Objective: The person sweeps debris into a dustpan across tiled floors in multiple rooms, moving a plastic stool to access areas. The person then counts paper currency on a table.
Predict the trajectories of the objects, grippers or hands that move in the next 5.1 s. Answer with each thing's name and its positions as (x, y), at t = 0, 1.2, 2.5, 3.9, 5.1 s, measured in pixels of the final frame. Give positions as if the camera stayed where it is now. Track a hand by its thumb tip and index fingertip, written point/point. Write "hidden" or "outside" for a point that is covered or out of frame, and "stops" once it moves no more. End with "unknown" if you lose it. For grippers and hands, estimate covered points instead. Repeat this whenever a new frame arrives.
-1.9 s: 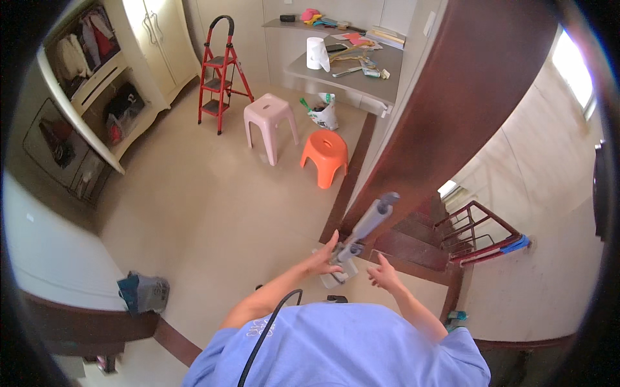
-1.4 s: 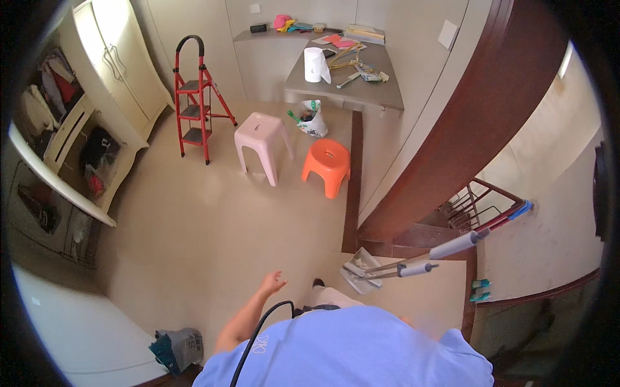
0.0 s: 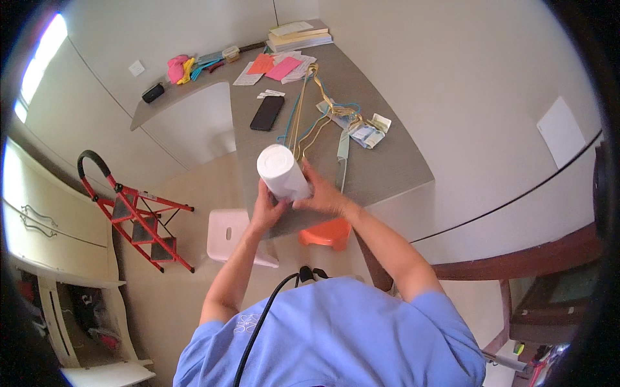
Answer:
white paper towel roll: (283, 174) (364, 83) stops
pale green kitchen knife: (342, 158) (347, 146) (354, 135) stops
stack of banknotes: (366, 134) (366, 134) (367, 142) (285, 150) (316, 148)
left hand: (288, 201)/(269, 172) (326, 192)/(330, 171) (383, 158)/(371, 144) (285, 149)/(293, 154) (314, 153)/(329, 153)
right hand: (295, 204)/(306, 158) (365, 102)/(379, 90) (387, 150)/(385, 144) (334, 142)/(338, 134) (324, 181)/(320, 177)

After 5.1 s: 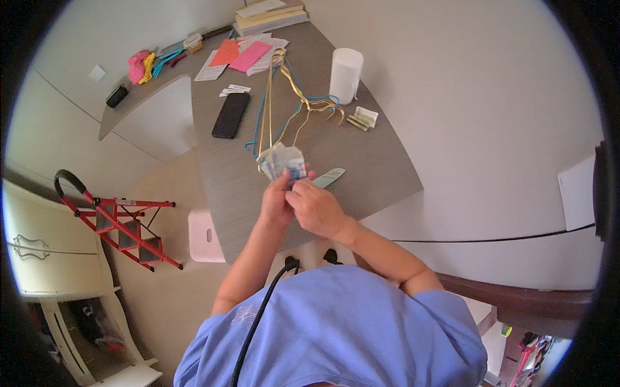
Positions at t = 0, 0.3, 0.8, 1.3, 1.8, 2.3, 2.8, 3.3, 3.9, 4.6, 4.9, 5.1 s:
stack of banknotes: (283, 166) (262, 177) (296, 171) (314, 172) (314, 174) (313, 174) (323, 177) (324, 175) (268, 157) (303, 172) (308, 175) (308, 174)
folded olive-green banknote: (357, 123) (356, 123) (365, 122) (337, 164) (340, 163) (335, 159) (376, 158) (327, 178) hidden hidden hidden hidden
pale green banknote: (366, 116) (366, 116) (366, 116) (366, 116) (366, 116) (366, 116) (366, 116) (366, 116) (366, 116) (316, 173) (313, 182) (313, 174)
left hand: (282, 169)/(300, 165) (266, 174)/(275, 168) (297, 166)/(307, 166) (312, 165)/(322, 166) (310, 169)/(322, 168) (309, 170)/(319, 169) (324, 171)/(333, 173) (327, 175)/(336, 181) (270, 152)/(282, 160) (300, 165)/(308, 164) (305, 171)/(310, 169) (304, 171)/(312, 171)
right hand: (294, 206)/(290, 199) (356, 128)/(361, 120) (369, 129)/(371, 127) (345, 164)/(341, 169) (343, 163)/(346, 161) (338, 166)/(335, 163) (377, 144)/(376, 142) (336, 166)/(339, 159) (353, 160)/(356, 155) (327, 166)/(327, 164) (320, 172)/(320, 172) (321, 164)/(321, 162)

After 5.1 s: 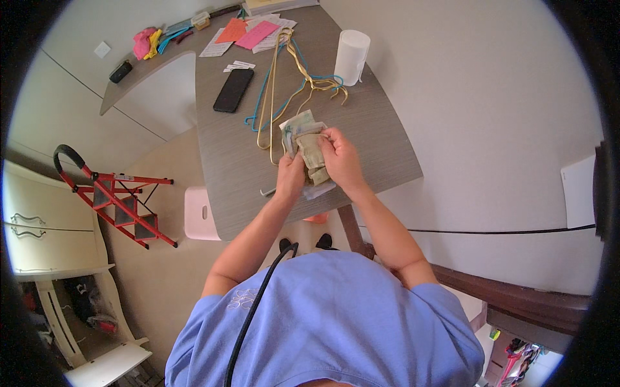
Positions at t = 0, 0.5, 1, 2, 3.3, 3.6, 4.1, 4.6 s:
stack of banknotes: (307, 152) (283, 142) (311, 162) (316, 169) (287, 153) (281, 151) (292, 157) (292, 165)
left hand: (303, 147)/(311, 148) (282, 139)/(293, 138) (315, 157)/(321, 157) (307, 171)/(304, 165) (268, 128)/(286, 121) (269, 127)/(280, 123) (277, 128)/(289, 126) (256, 123)/(271, 128)
right hand: (320, 140)/(320, 139) (303, 162)/(310, 152) (318, 154)/(314, 148) (328, 170)/(327, 157) (311, 176)/(299, 156) (301, 186)/(294, 167) (299, 168)/(301, 171) (303, 179)/(308, 191)

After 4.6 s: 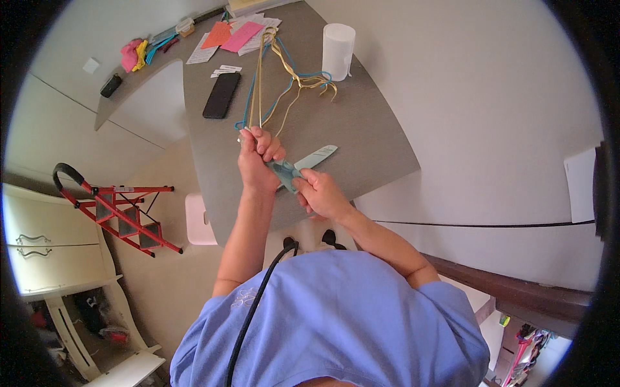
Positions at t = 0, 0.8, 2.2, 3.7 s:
stack of banknotes: (280, 170) (288, 163) (375, 101) (371, 98)
black smartphone: (222, 95) (222, 95) (224, 91) (280, 126)
left hand: (244, 129)/(259, 133) (270, 138)/(279, 136) (226, 105)/(204, 93) (275, 158)/(254, 124)
right hand: (296, 182)/(302, 192) (312, 180)/(313, 186) (390, 115)/(394, 108) (282, 131)/(288, 105)

